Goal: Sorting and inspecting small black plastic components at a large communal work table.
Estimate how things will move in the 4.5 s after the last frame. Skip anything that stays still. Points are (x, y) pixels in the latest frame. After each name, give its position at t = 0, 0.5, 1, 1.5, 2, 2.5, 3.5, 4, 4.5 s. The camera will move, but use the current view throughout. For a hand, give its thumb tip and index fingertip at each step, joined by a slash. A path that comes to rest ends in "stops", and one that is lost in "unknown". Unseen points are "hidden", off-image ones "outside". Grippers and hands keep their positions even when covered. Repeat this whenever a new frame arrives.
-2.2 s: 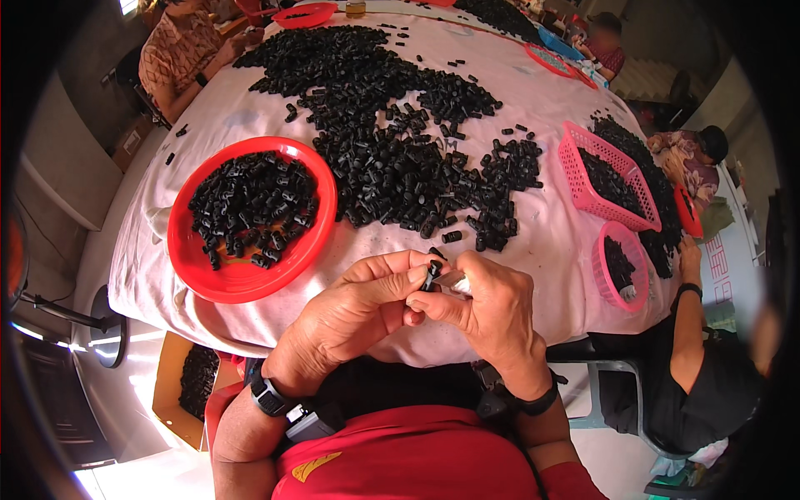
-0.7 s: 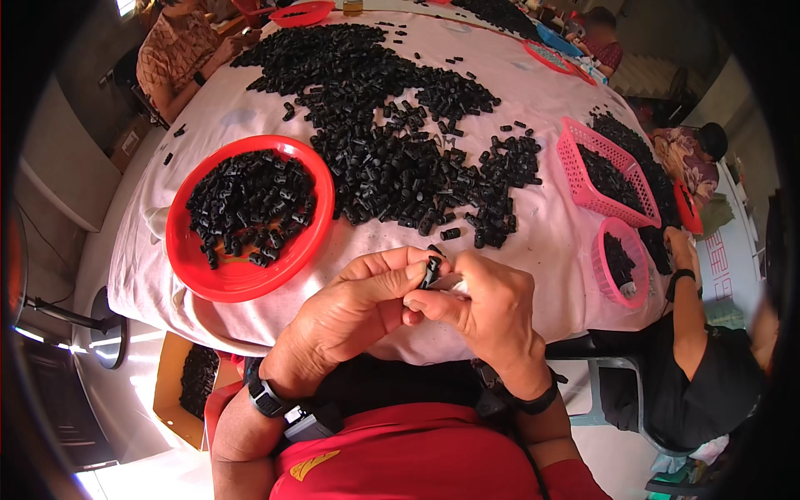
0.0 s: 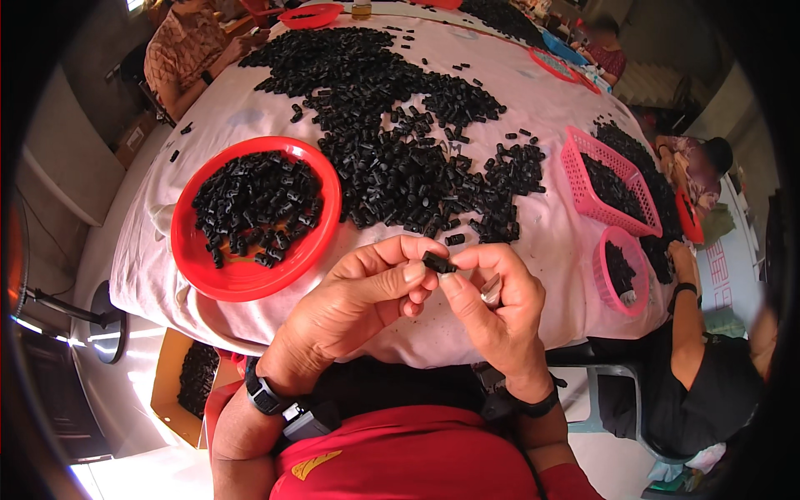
small black plastic component: (439, 264) (433, 282) stops
small trimming knife with white-wrapped handle: (490, 289) (474, 293) (465, 290) stops
left hand: (410, 256)/(440, 253) (422, 268)/(447, 269) (424, 275)/(449, 270) stops
right hand: (446, 285)/(457, 263) (419, 311)/(459, 284) (409, 316)/(460, 286) (410, 313)/(461, 284) (409, 312)/(465, 291) stops

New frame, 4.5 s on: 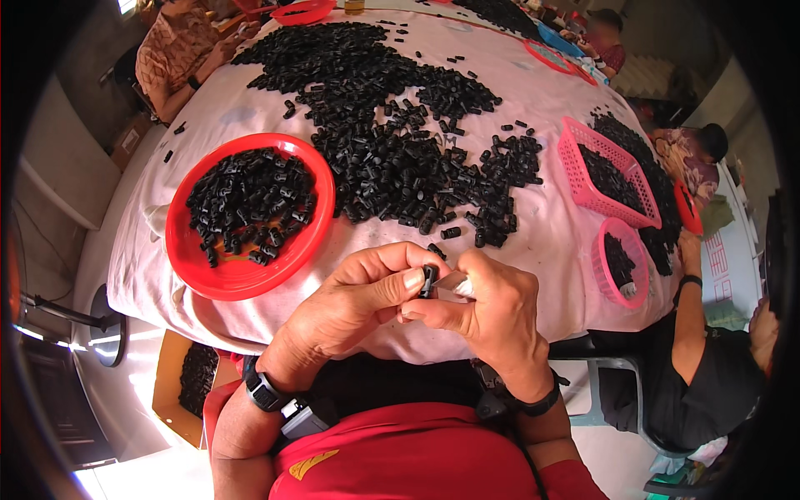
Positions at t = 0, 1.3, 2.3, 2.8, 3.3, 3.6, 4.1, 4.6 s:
small trimming knife with white-wrapped handle: (461, 286) (475, 302) (467, 287) (461, 285) (460, 285) (458, 286) (460, 291) (473, 297)
left hand: (419, 271)/(444, 267) (399, 253)/(433, 257) (414, 271)/(440, 258) (419, 275)/(444, 259) (417, 275)/(441, 261) (416, 275)/(439, 261) (415, 272)/(440, 260) (408, 278)/(437, 269)
right hand: (404, 312)/(462, 284) (432, 288)/(440, 260) (410, 309)/(455, 273) (404, 307)/(459, 280) (405, 304)/(457, 284) (408, 302)/(457, 287) (409, 303)/(456, 282) (435, 296)/(432, 261)

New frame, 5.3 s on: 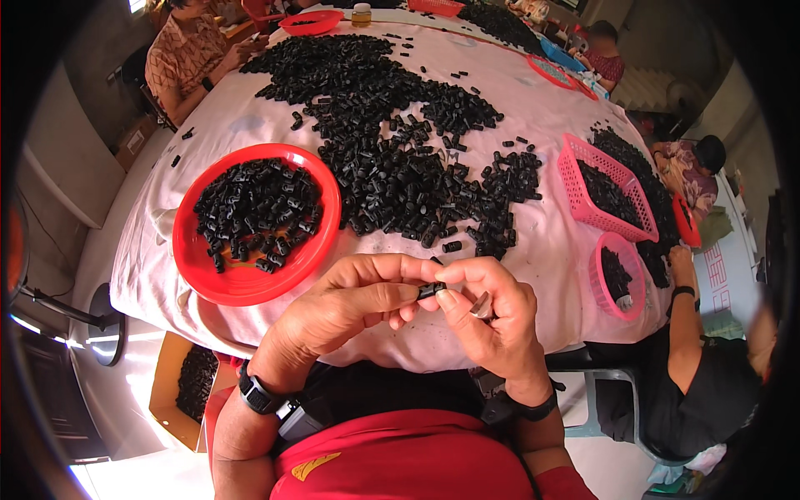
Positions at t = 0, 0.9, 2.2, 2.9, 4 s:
small black plastic component: (431, 290) (431, 285) (439, 286) (304, 181) hidden
small black plastic component: (436, 261) (436, 261) (436, 261) (436, 261) (427, 278)
small trimming knife with white-wrapped handle: (481, 305) (485, 301) (490, 301) (513, 284) (471, 292)
left hand: (413, 290)/(439, 276) (422, 306)/(426, 268) (419, 288)/(439, 278) (289, 193)/(309, 181) (411, 278)/(423, 270)
right hand: (444, 301)/(444, 273) (438, 298)/(444, 271) (449, 290)/(446, 272) (472, 270)/(470, 254) (432, 289)/(435, 269)

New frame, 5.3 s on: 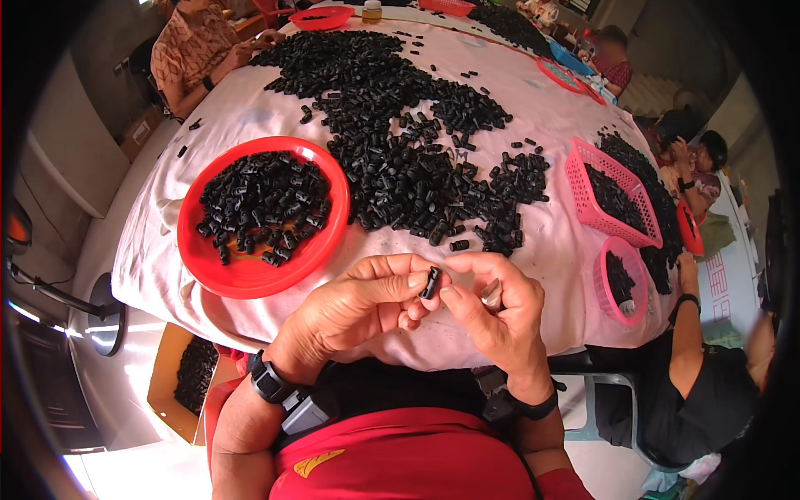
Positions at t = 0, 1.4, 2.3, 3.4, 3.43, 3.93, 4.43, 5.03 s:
small trimming knife with white-wrapped handle: (490, 294) (467, 296) (480, 306) (467, 294) (467, 294) (466, 294) (482, 305) (484, 310)
left hand: (418, 276)/(442, 280) (424, 280)/(453, 275) (419, 267)/(441, 263) (429, 280)/(453, 275) (429, 280)/(454, 275) (430, 277)/(453, 278) (422, 281)/(449, 286) (425, 287)/(451, 288)
right hand: (450, 293)/(451, 268) (415, 314)/(467, 293) (437, 303)/(452, 274) (413, 316)/(465, 292) (413, 316)/(466, 292) (414, 313)/(461, 286) (438, 299)/(454, 273) (449, 308)/(444, 279)

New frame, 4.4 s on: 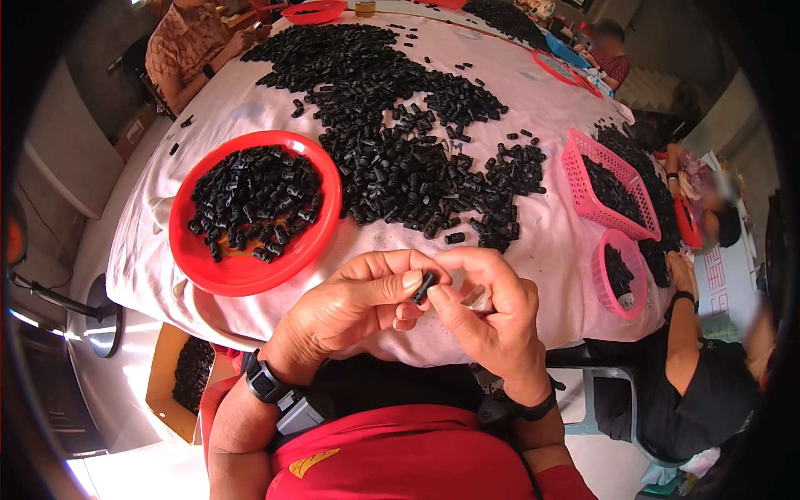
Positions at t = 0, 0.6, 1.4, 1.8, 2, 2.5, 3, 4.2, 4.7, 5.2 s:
small black plastic component: (455, 237) (455, 237) (455, 237) (455, 237) (455, 237) (455, 237) (455, 237) (455, 237) (443, 256) (431, 275)
small trimming knife with white-wrapped handle: (476, 299) (479, 304) (488, 305) (473, 315) (469, 320) (475, 316) (463, 287) (487, 254) (466, 257) (468, 284)
left hand: (414, 275)/(442, 280) (418, 281)/(445, 282) (415, 273)/(438, 270) (417, 263)/(441, 265) (417, 265)/(445, 259) (416, 264)/(443, 256) (421, 269)/(449, 262) (224, 176)/(246, 163) (361, 215)/(383, 217) (414, 260)/(428, 268)
right hand: (431, 293)/(447, 266) (442, 302)/(437, 272) (440, 298)/(450, 273) (427, 298)/(444, 273) (428, 294)/(437, 263) (420, 306)/(449, 286) (411, 306)/(457, 280) (469, 253)/(483, 240) (454, 260)/(461, 246) (431, 285)/(435, 265)

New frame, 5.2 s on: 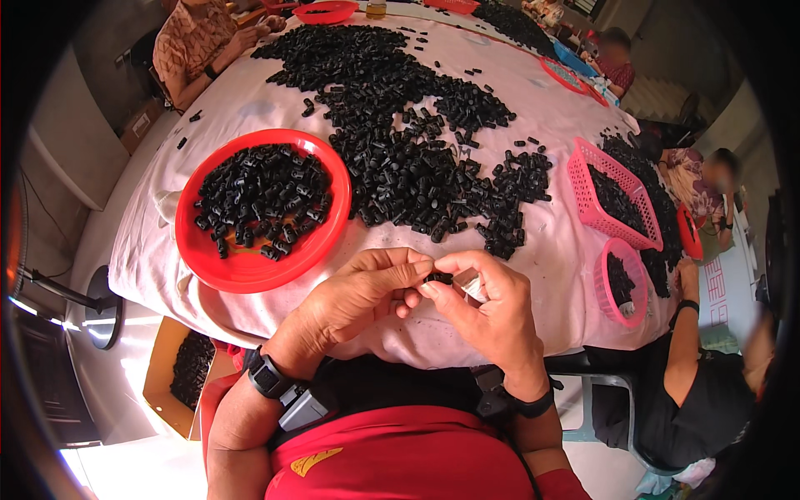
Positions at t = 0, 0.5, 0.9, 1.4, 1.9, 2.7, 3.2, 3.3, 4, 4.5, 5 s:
left hand: (422, 263)/(435, 272) (423, 270)/(442, 267) (419, 265)/(441, 264) (428, 269)/(444, 264) (429, 269)/(449, 262) (427, 269)/(445, 264) (428, 266)/(447, 264) (429, 266)/(448, 265) (429, 266)/(447, 265) (432, 263)/(448, 262) (430, 273)/(439, 268)
right hand: (437, 288)/(442, 268) (450, 283)/(443, 258) (442, 285)/(462, 271) (426, 292)/(469, 275) (419, 298)/(466, 276) (419, 298)/(473, 278) (418, 298)/(471, 282) (419, 294)/(470, 282) (421, 297)/(475, 281) (420, 296)/(469, 282) (447, 295)/(452, 265)

